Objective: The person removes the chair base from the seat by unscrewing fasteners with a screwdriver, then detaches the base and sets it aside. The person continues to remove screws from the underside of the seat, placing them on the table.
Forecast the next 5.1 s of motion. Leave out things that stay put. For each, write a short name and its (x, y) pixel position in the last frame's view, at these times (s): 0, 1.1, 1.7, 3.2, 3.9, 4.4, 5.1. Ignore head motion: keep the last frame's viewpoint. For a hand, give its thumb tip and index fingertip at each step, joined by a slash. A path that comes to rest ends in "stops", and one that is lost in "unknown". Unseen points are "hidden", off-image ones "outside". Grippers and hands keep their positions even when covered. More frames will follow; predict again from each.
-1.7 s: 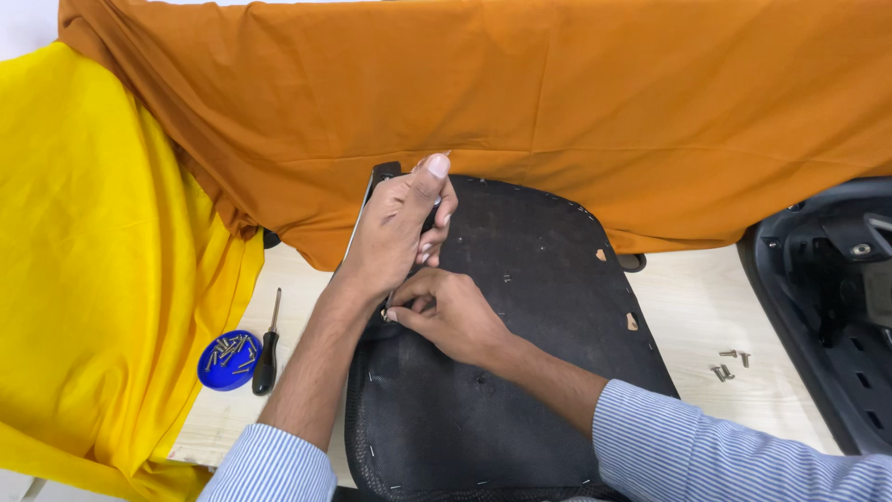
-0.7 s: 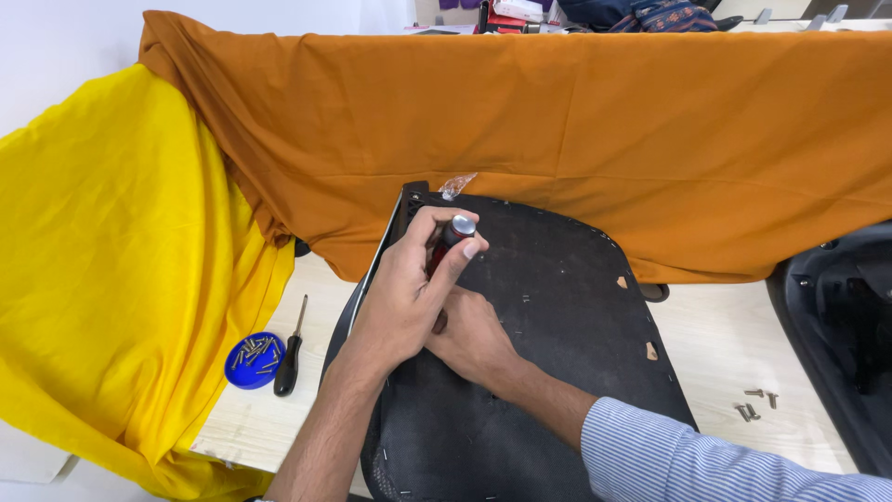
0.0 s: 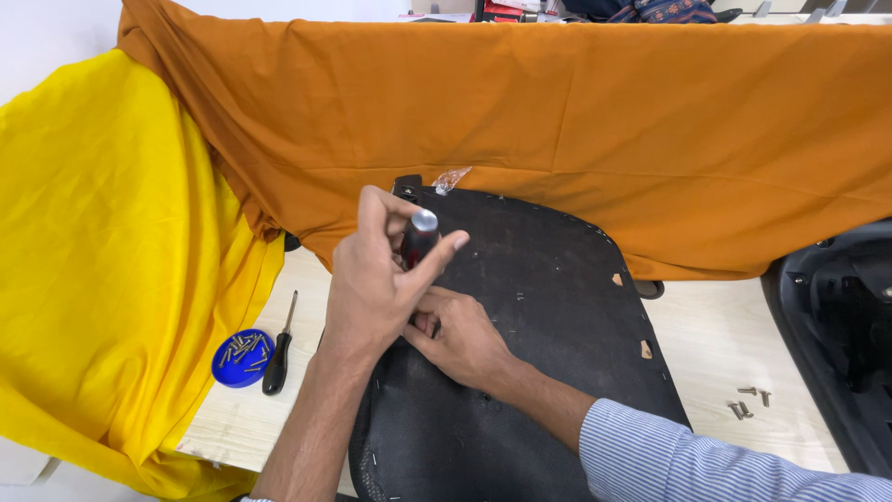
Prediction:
red and black screwdriver with silver cap: (417, 243) (424, 262) (414, 269) (413, 247) (407, 263) stops
left hand: (456, 238)/(415, 224) (394, 331)/(385, 313) (396, 331)/(379, 317) (394, 332)/(384, 316) (396, 325)/(380, 318) (401, 320)/(383, 320) (397, 331)/(389, 319)
right hand: (403, 331)/(411, 323) (426, 277)/(409, 266) (408, 263)/(412, 256) (388, 258)/(393, 225) (398, 259)/(407, 256) (396, 243)/(417, 220) (407, 262)/(407, 260)

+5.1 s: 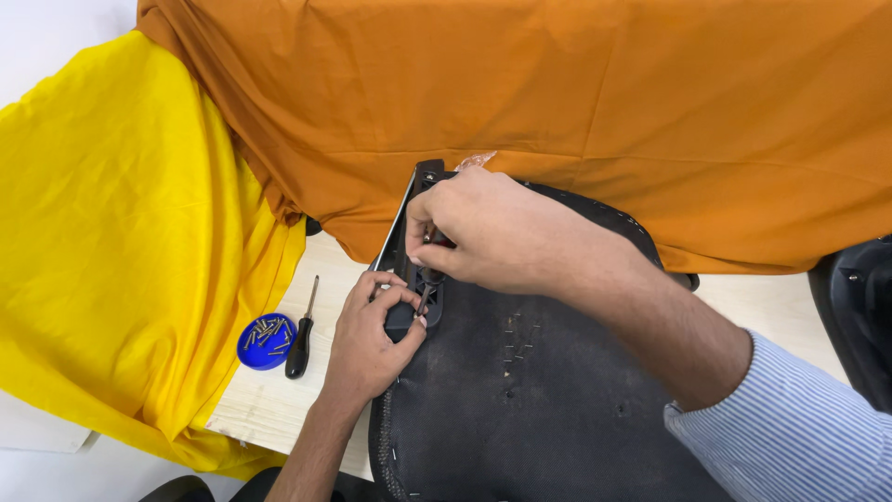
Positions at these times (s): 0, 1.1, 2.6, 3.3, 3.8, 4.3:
red and black screwdriver with silver cap: (435, 254) (450, 275) (443, 227) (446, 233) (457, 215) (420, 244)
left hand: (423, 323)/(415, 311) (427, 329)/(414, 309) (444, 197)/(479, 195) (484, 227)/(462, 210) (439, 224)/(464, 184) (447, 249)/(423, 235)
right hand: (434, 255)/(433, 253) (447, 264)/(460, 250) (426, 263)/(434, 248) (466, 259)/(448, 240) (432, 211)/(423, 187) (392, 239)/(395, 218)

